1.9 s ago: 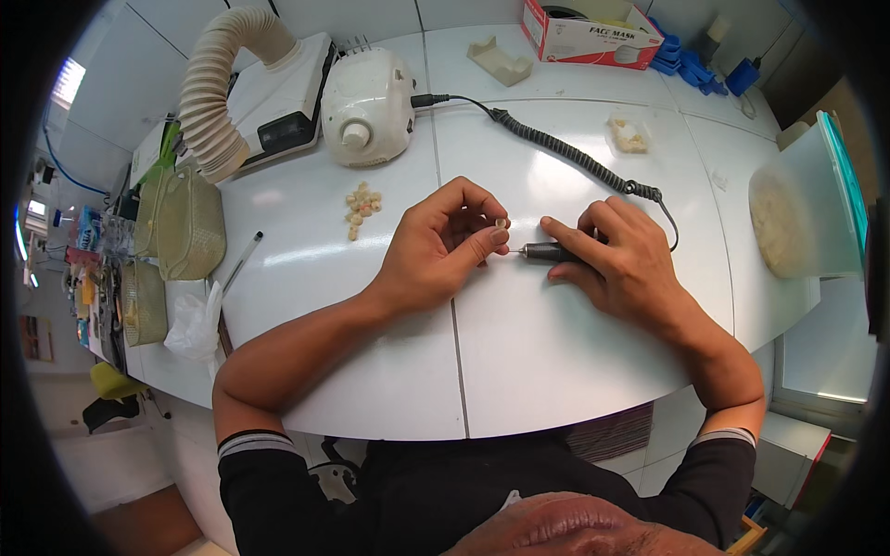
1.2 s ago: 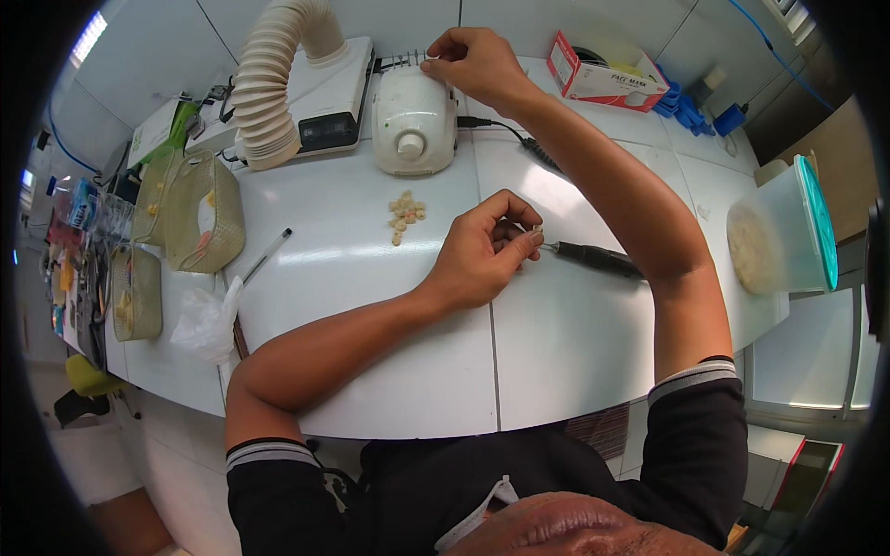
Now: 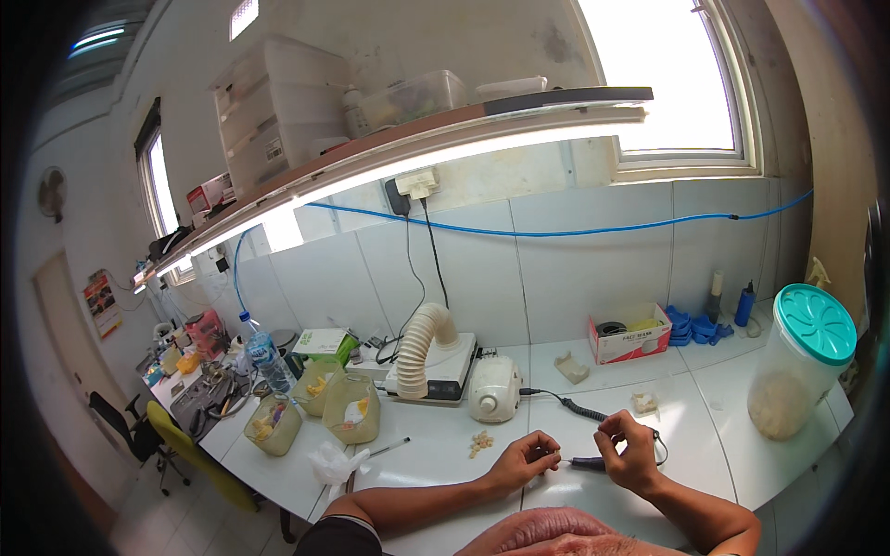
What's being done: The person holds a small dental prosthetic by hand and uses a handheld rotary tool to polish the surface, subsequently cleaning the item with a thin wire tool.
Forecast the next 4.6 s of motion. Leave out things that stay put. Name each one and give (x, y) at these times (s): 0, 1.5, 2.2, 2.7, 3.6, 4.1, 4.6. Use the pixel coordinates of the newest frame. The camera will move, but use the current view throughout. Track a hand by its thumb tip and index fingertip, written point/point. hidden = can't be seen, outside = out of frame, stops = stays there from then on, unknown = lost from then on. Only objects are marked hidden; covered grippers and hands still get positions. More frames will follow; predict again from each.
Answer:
small ivory dental crown: (558, 457) (556, 476) stops
left hand: (558, 458)/(557, 452) (552, 483)/(554, 472) (547, 487)/(542, 481) (546, 484)/(549, 474) (543, 485)/(549, 481) (548, 481)/(556, 474) (550, 480)/(557, 472)
right hand: (597, 436)/(604, 432) (585, 475)/(582, 468) (584, 480)/(583, 472) (581, 479)/(579, 471) (578, 487)/(576, 478) (587, 476)/(584, 466) (585, 477)/(581, 467)

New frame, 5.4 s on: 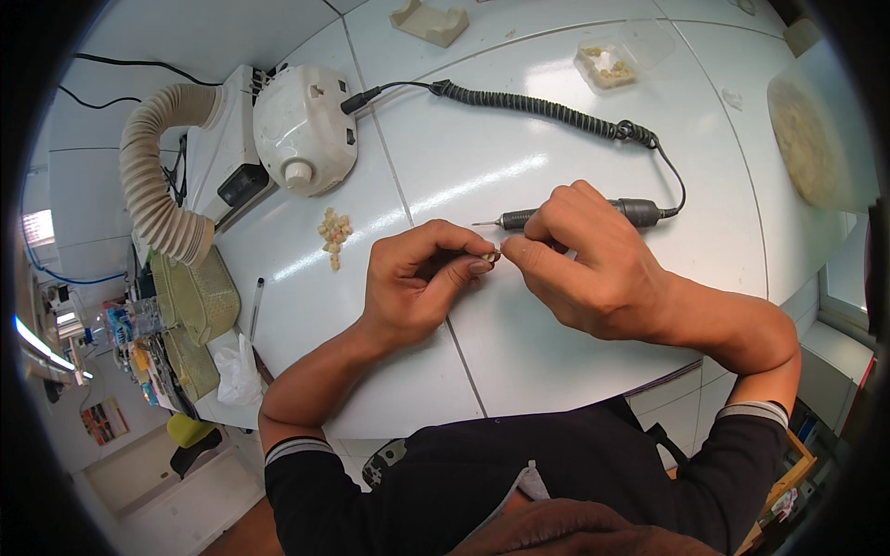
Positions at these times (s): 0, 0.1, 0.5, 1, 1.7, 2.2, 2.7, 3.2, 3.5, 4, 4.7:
left hand: (477, 261)/(486, 251) (476, 263)/(485, 253) (479, 264)/(486, 253) (477, 260)/(482, 249) (477, 261)/(485, 257) (475, 257)/(483, 253) (475, 257)/(481, 249) (469, 259)/(472, 255) (466, 260)/(465, 255) (468, 256)/(464, 248) (478, 263)/(485, 239)
right hand: (533, 275)/(526, 259) (531, 273)/(526, 257) (545, 261)/(527, 260) (537, 262)/(520, 258) (537, 268)/(520, 262) (532, 266)/(519, 265) (532, 263)/(518, 260) (530, 270)/(542, 273) (526, 273)/(541, 276) (523, 269)/(536, 268) (545, 262)/(543, 262)

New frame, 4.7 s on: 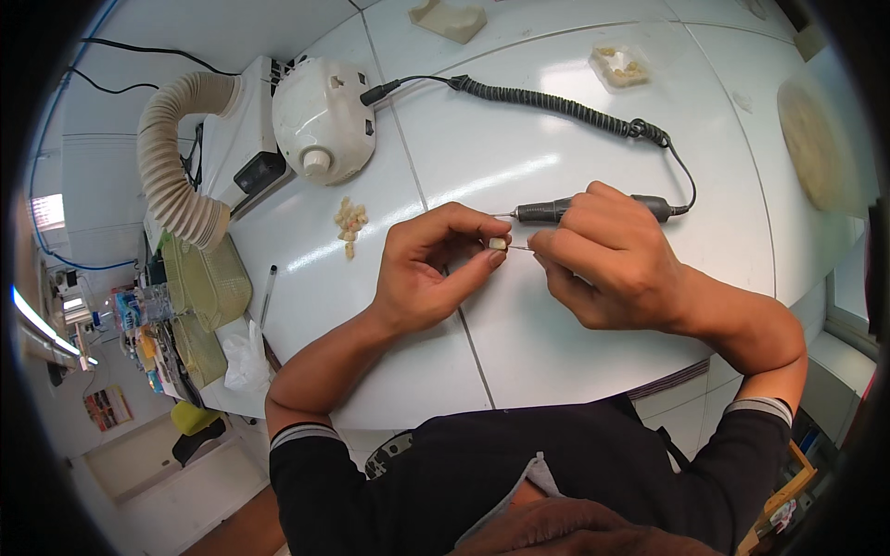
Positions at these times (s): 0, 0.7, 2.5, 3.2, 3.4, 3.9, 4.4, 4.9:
small ivory dental crown: (498, 243) (501, 249) (520, 237) (500, 210) (499, 211) (502, 207) (500, 210) (515, 238)
thin metal wire tool: (520, 247) (530, 266) (546, 235) (549, 253) (547, 257) (553, 257) (544, 244) (539, 231)
left hand: (492, 256)/(500, 232) (510, 264)/(502, 242) (509, 252)/(519, 231) (499, 228)/(503, 199) (499, 224)/(491, 197) (496, 222)/(493, 204) (497, 222)/(500, 198) (515, 252)/(512, 233)
right hand: (558, 256)/(557, 255) (564, 268)/(558, 268) (571, 236)/(566, 231) (565, 253)/(562, 248) (565, 255)/(560, 251) (566, 258)/(564, 255) (562, 248)/(556, 244) (563, 241)/(555, 237)

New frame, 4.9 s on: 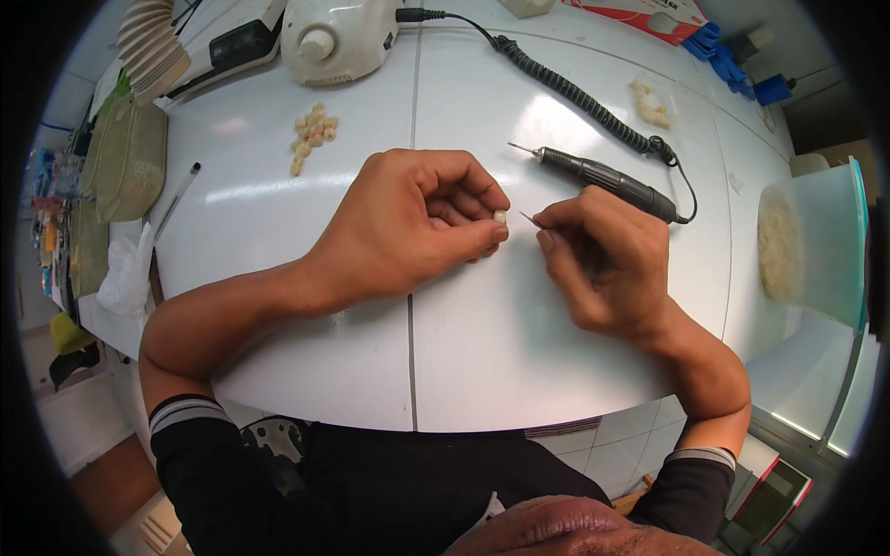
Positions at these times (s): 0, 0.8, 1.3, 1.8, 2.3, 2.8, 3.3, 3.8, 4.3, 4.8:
thin metal wire tool: (530, 218) (511, 229) (509, 227) (511, 226) (509, 226) (506, 227) (509, 229) stops
left hand: (496, 231)/(496, 212) (495, 240)/(490, 221) (493, 240)/(489, 221) (493, 238)/(490, 217) (490, 237)/(490, 215) (488, 240)/(489, 219) (488, 244)/(490, 223) (487, 239)/(476, 218) (487, 243)/(480, 222) (490, 244)/(485, 222)
right hand: (551, 237)/(549, 228) (533, 246)/(533, 238) (529, 246)/(534, 241) (532, 244)/(536, 241) (528, 243)/(532, 240) (528, 244)/(530, 238) (528, 244)/(531, 238) (537, 244)/(539, 238) stops

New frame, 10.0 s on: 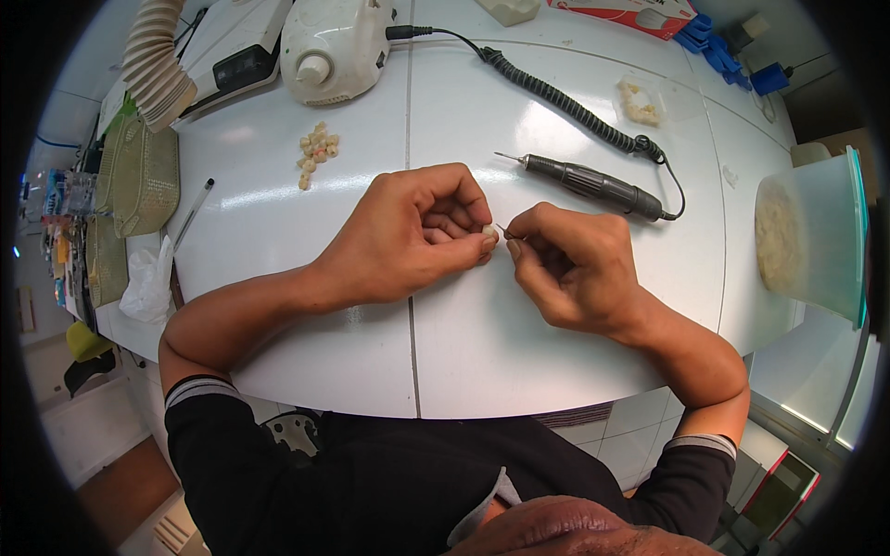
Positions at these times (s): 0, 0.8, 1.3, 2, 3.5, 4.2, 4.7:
small ivory dental crown: (489, 231) (491, 228) (489, 230) (489, 232) (456, 140) (469, 192) (475, 258)
left hand: (487, 244)/(480, 228) (487, 241)/(479, 222) (485, 242)/(479, 224) (486, 247)/(480, 227) (461, 146)/(463, 126) (464, 213)/(477, 192) (466, 277)/(484, 247)
right hand: (523, 249)/(525, 245) (519, 248)/(526, 249) (521, 250)/(528, 252) (519, 253)/(530, 253) (494, 336)/(475, 315) (466, 350)/(474, 342) (477, 355)/(485, 348)

